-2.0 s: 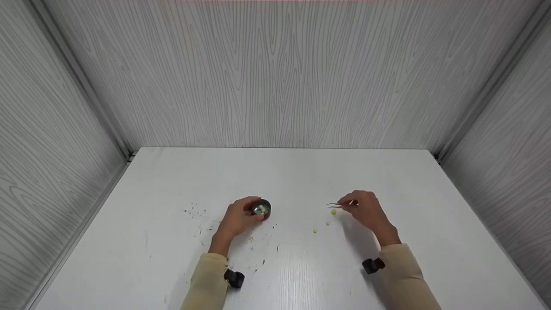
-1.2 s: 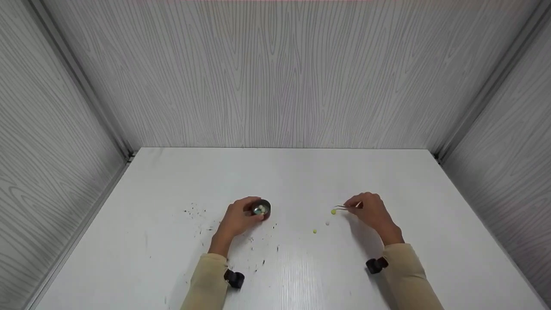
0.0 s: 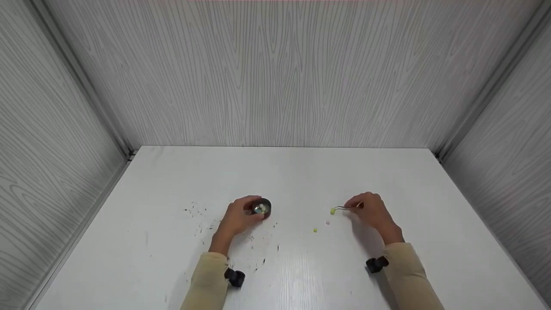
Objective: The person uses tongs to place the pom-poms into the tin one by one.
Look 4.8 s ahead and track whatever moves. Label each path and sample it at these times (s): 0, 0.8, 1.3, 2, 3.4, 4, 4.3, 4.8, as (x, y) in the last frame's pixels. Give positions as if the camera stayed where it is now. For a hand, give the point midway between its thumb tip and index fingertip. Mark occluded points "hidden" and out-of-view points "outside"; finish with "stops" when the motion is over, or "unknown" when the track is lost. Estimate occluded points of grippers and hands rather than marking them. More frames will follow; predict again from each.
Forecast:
metal tweezers: (347, 208) (326, 201) (308, 200) (292, 199) (278, 198) (280, 197) (287, 199) (309, 203)
yellow-green pom-pom: (332, 210) (310, 204) (294, 205) (278, 205) (267, 204) (265, 207) (265, 207) hidden
right hand: (344, 203) (321, 197) (304, 197) (289, 195) (275, 192) (277, 191) (283, 193) (305, 198)

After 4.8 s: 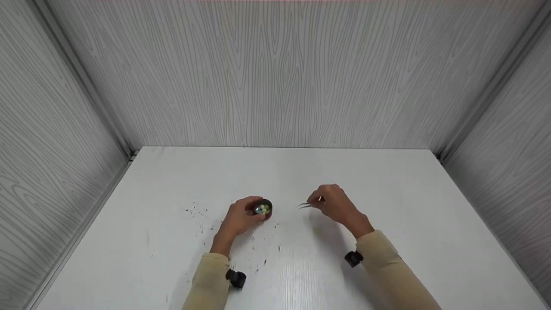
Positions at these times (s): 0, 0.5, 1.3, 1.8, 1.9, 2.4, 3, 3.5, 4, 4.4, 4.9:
metal tweezers: (311, 203) (334, 205) (358, 205) (366, 204) (367, 204) (370, 206) (371, 207) (372, 209) (372, 209) (367, 208) (355, 206)
white pom-pom: (357, 211) (357, 211) (357, 211) (357, 211) (357, 211) (357, 211) (357, 211) (357, 211) (357, 212) (352, 210) (339, 208)
right hand: (306, 199) (330, 202) (354, 203) (362, 201) (363, 200) (367, 202) (368, 203) (369, 205) (369, 206) (365, 204) (351, 202)

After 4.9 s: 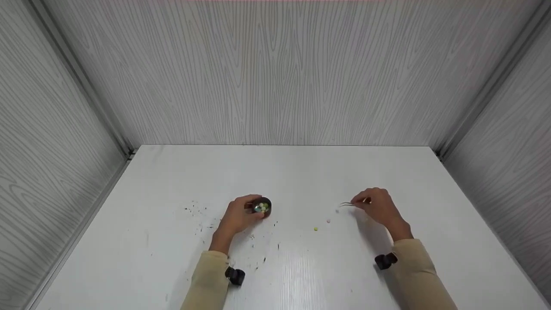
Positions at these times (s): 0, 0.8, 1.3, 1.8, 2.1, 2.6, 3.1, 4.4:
metal tweezers: (354, 203) (322, 198) (307, 199) (294, 198) (288, 197) (277, 196) (273, 198) (306, 198)
white pom-pom: (338, 206) (307, 204) (293, 206) (280, 205) (276, 204) (266, 203) (263, 205) hidden
right hand: (350, 199) (318, 194) (303, 195) (290, 194) (284, 192) (274, 191) (270, 191) (301, 194)

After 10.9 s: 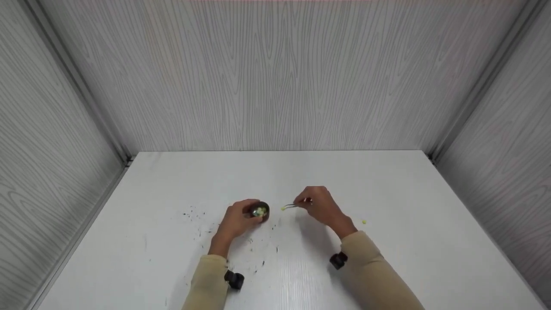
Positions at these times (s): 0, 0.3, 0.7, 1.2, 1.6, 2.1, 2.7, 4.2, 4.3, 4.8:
metal tweezers: (296, 204) (283, 203) (278, 205) (283, 204) (297, 204) (324, 208) (356, 212) (379, 219) stops
small yellow pom-pom: (282, 208) (270, 207) (266, 209) (264, 210) (264, 210) hidden hidden hidden hidden hidden
right hand: (292, 200) (279, 198) (275, 199) (281, 199) (294, 200) (319, 205) (351, 208) (375, 216) stops

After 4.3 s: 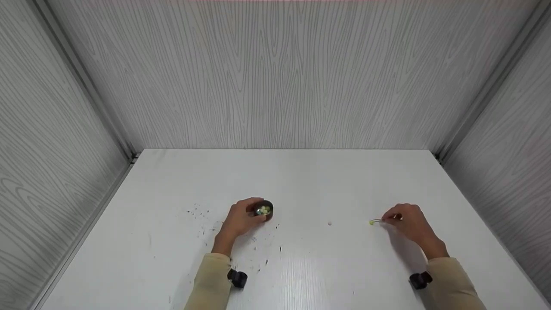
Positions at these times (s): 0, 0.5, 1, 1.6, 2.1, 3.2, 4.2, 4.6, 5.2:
metal tweezers: (385, 220) (387, 219) (386, 220) (371, 208) (345, 200) (297, 197) (283, 201) stops
yellow pom-pom: (371, 222) (371, 222) (369, 224) (354, 211) (329, 203) (282, 202) (271, 206) stops
right hand: (381, 216) (384, 214) (383, 215) (367, 204) (341, 196) (293, 192) (281, 195) stops

